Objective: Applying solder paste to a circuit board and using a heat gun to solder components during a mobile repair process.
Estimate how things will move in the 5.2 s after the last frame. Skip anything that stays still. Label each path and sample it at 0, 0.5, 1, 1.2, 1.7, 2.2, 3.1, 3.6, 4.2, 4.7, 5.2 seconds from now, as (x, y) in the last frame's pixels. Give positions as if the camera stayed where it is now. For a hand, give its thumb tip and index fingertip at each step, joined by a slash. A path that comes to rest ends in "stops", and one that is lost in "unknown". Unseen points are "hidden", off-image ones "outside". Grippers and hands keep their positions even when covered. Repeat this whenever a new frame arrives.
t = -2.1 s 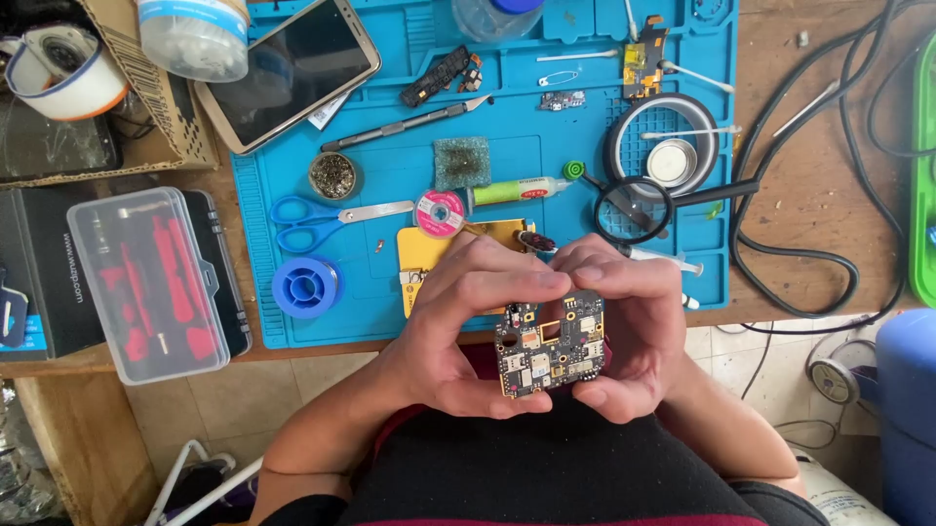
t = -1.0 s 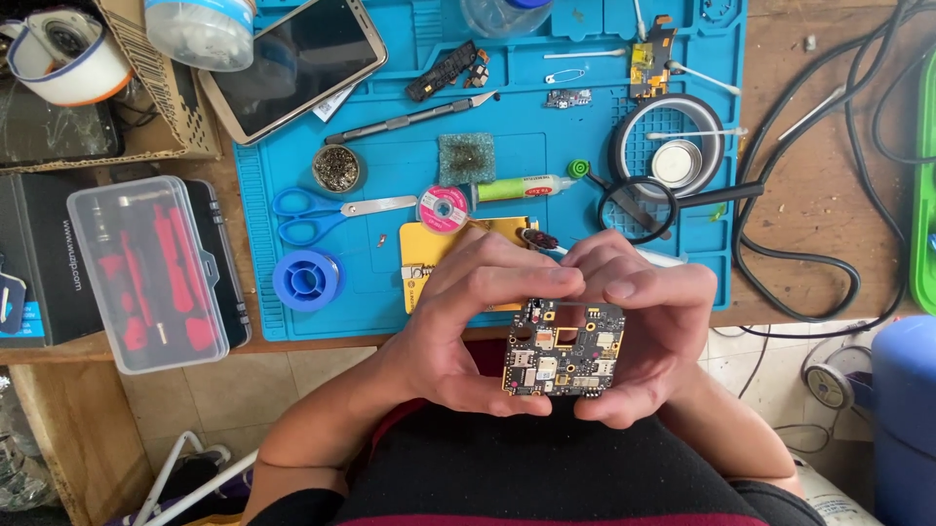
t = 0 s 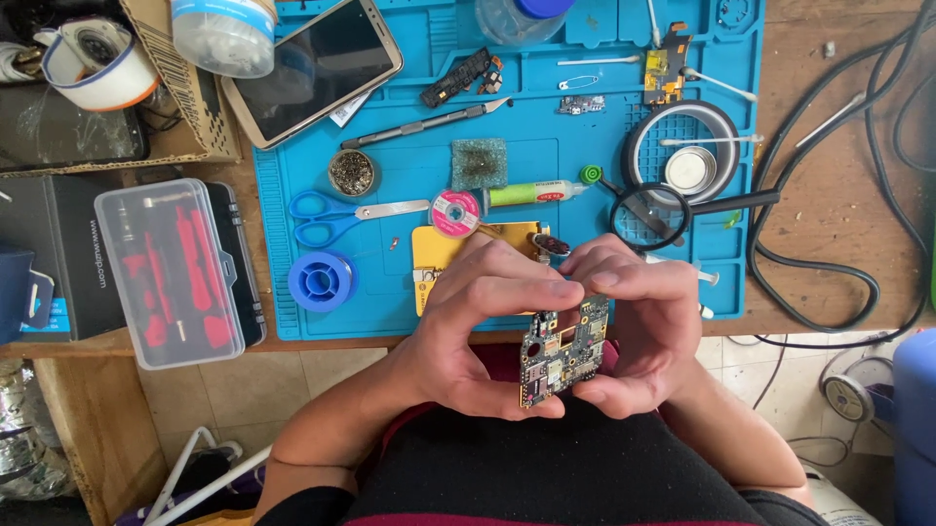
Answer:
black phone circuit board: (565, 351) (459, 295) (463, 283) (497, 308) (518, 328) (520, 336) (529, 359) (531, 361) (502, 331) (402, 282) (465, 287)
purple and white toothbrush: (600, 263) (600, 263) (600, 263) (600, 263) (600, 263) (600, 263) (600, 263) (600, 263) (600, 263) (626, 271) (627, 251)
left hand: (563, 411)/(567, 296) (434, 357)/(471, 231) (425, 325)/(505, 229) (452, 326)/(554, 268) (466, 322)/(574, 295) (471, 328)/(582, 317) (481, 345)/(555, 334) (477, 383)/(569, 346) (428, 306)/(554, 365) (302, 304)/(467, 293) (414, 318)/(516, 300)
right hand: (583, 392)/(610, 290) (642, 408)/(623, 282) (581, 373)/(625, 294) (567, 386)/(624, 296) (522, 384)/(623, 301) (526, 405)/(634, 301) (533, 441)/(665, 338) (554, 445)/(605, 363) (518, 402)/(578, 314) (586, 272)/(606, 247) (579, 264)/(614, 220)

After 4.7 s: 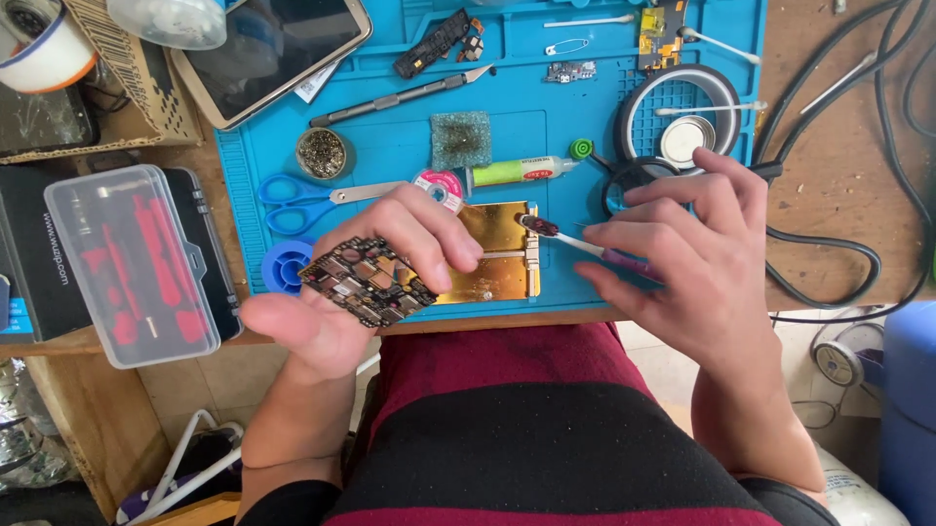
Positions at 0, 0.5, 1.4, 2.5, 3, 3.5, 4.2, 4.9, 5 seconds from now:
black phone circuit board: (369, 282) (439, 285) (494, 311) (498, 264) stops
purple and white toothbrush: (617, 259) (619, 236) (583, 207) stops
left hand: (249, 316)/(445, 289) (375, 330)/(499, 292) (468, 361)/(555, 248) (453, 240)/(450, 252) (449, 246)/(448, 253) (450, 249)/(444, 249) (451, 251)/(443, 249) (470, 294)/(489, 220) (469, 298)/(483, 213)
right hand: (575, 257)/(597, 230) (568, 249)/(606, 201) (488, 360)/(513, 306) (483, 304)/(506, 239) (477, 302)/(499, 234) (475, 301)/(496, 231) (474, 305)/(495, 237) (477, 310)/(497, 219) (479, 312)/(500, 212)

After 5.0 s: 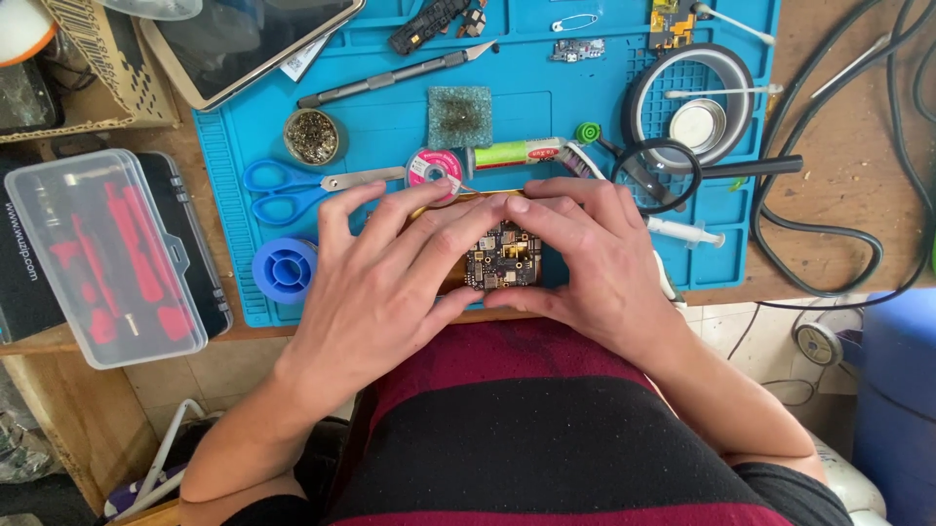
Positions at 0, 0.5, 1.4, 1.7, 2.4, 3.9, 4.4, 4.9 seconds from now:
left hand: (476, 291)/(494, 202) (481, 289)/(484, 186) (531, 278)/(512, 188) (523, 270)/(508, 200) (518, 278)/(494, 199) (515, 267)/(502, 206) (516, 271)/(504, 204) (516, 284)/(482, 196)
right hand: (486, 304)/(510, 200) (525, 284)/(555, 205) (524, 285)/(548, 211) (522, 280)/(543, 205) (526, 261)/(537, 227) (526, 256)/(536, 228) (528, 272)/(539, 223) (547, 275)/(559, 245)

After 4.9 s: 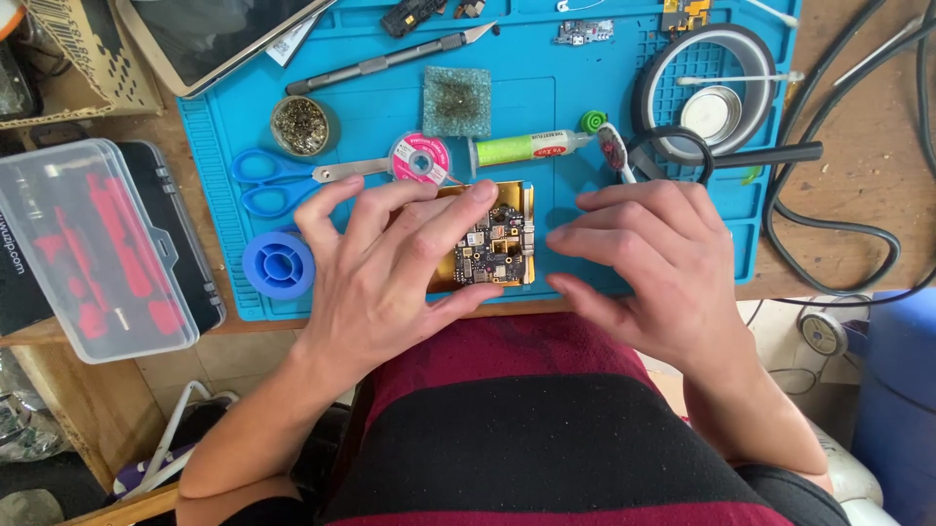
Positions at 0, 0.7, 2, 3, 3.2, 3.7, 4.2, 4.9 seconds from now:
green-labelled flux syringe: (526, 148) (526, 148) (526, 148) (513, 175) (480, 248) (618, 231) (544, 208) (531, 216)
purple and white toothbrush: (630, 180) (635, 224) (638, 230) (648, 236) (625, 244) (625, 244) hidden hidden
left hand: (514, 283)/(478, 192) (513, 284)/(481, 190) (500, 262)/(477, 179) (517, 192)/(502, 150) (499, 281)/(481, 220) (476, 357)/(363, 157) (436, 334)/(439, 333) (418, 327)/(446, 331)
right hand: (547, 274)/(559, 243) (592, 273)/(606, 241) (616, 232)/(667, 223) (609, 273)/(647, 241) (552, 301)/(605, 245) (636, 266)/(668, 214) (554, 220)/(565, 185) (530, 231)/(548, 190)

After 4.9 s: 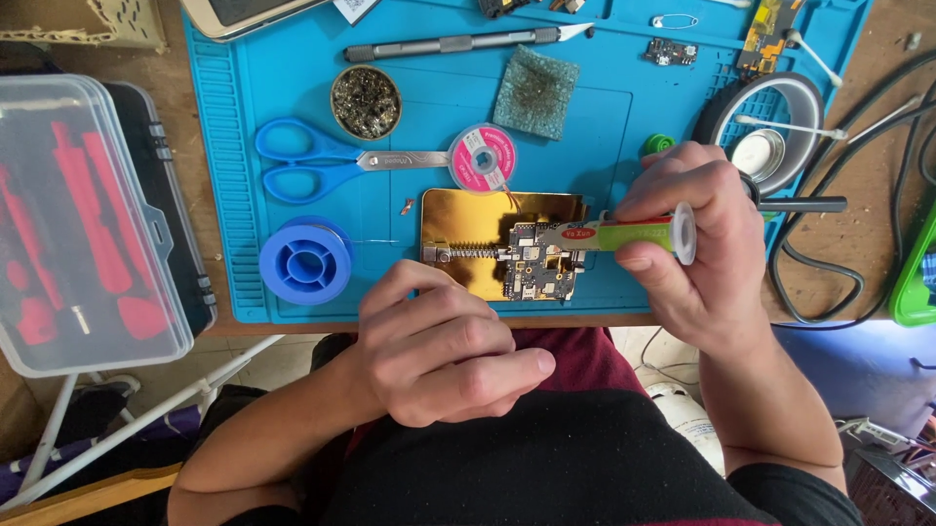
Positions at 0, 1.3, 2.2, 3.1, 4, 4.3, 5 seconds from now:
green-labelled flux syringe: (620, 235) (611, 242) (609, 247) (606, 246) (617, 244) (620, 249) (615, 256)
right hand: (629, 254)/(637, 210) (612, 261)/(626, 217) (611, 266)/(630, 225) (609, 263)/(625, 222) (622, 255)/(638, 220) (626, 258)/(639, 224) (622, 267)/(637, 232)

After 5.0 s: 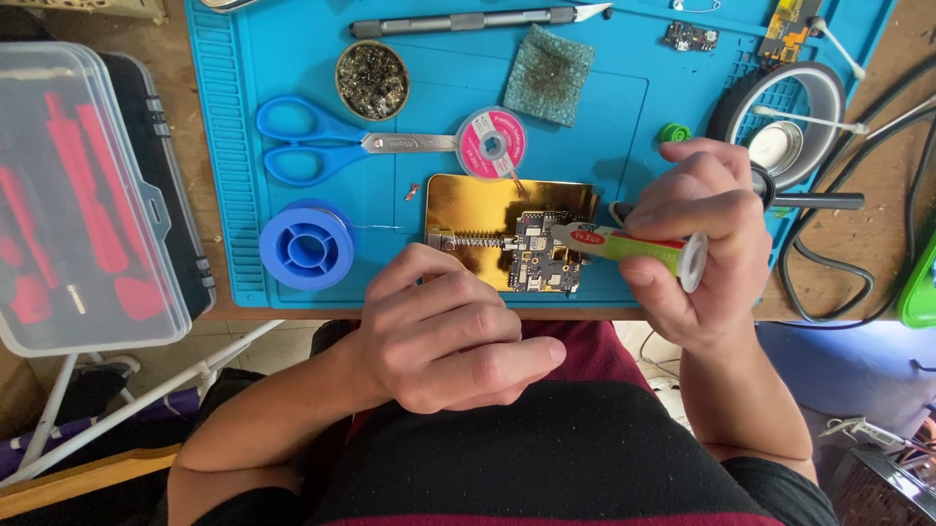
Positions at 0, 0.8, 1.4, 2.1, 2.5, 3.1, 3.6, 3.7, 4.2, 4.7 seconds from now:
green-labelled flux syringe: (627, 248) (682, 331) (607, 299) (601, 293) (648, 291) (660, 298) (757, 379) (756, 382) (743, 366) (755, 367)
purple and white toothbrush: hidden (684, 265) (684, 265) (684, 265) (682, 273) (904, 373) (816, 359) (807, 354) (796, 346) (797, 335)
left hand: (530, 353)/(556, 346) (676, 388)/(662, 302) (615, 333)/(588, 264) (621, 336)/(558, 255) (667, 327)/(624, 273) (652, 327)/(632, 256) (755, 423)/(737, 337) (755, 421)/(739, 345) (742, 409)/(727, 335) (753, 409)/(744, 334)
right hand: (635, 260)/(651, 224) (739, 346)/(687, 311) (861, 316)/(897, 276) (716, 274)/(745, 268) (688, 284)/(725, 288) (881, 383)/(884, 351) (808, 374)/(805, 336) (791, 367)/(798, 336) (789, 362)/(792, 328) (792, 346)/(794, 319)

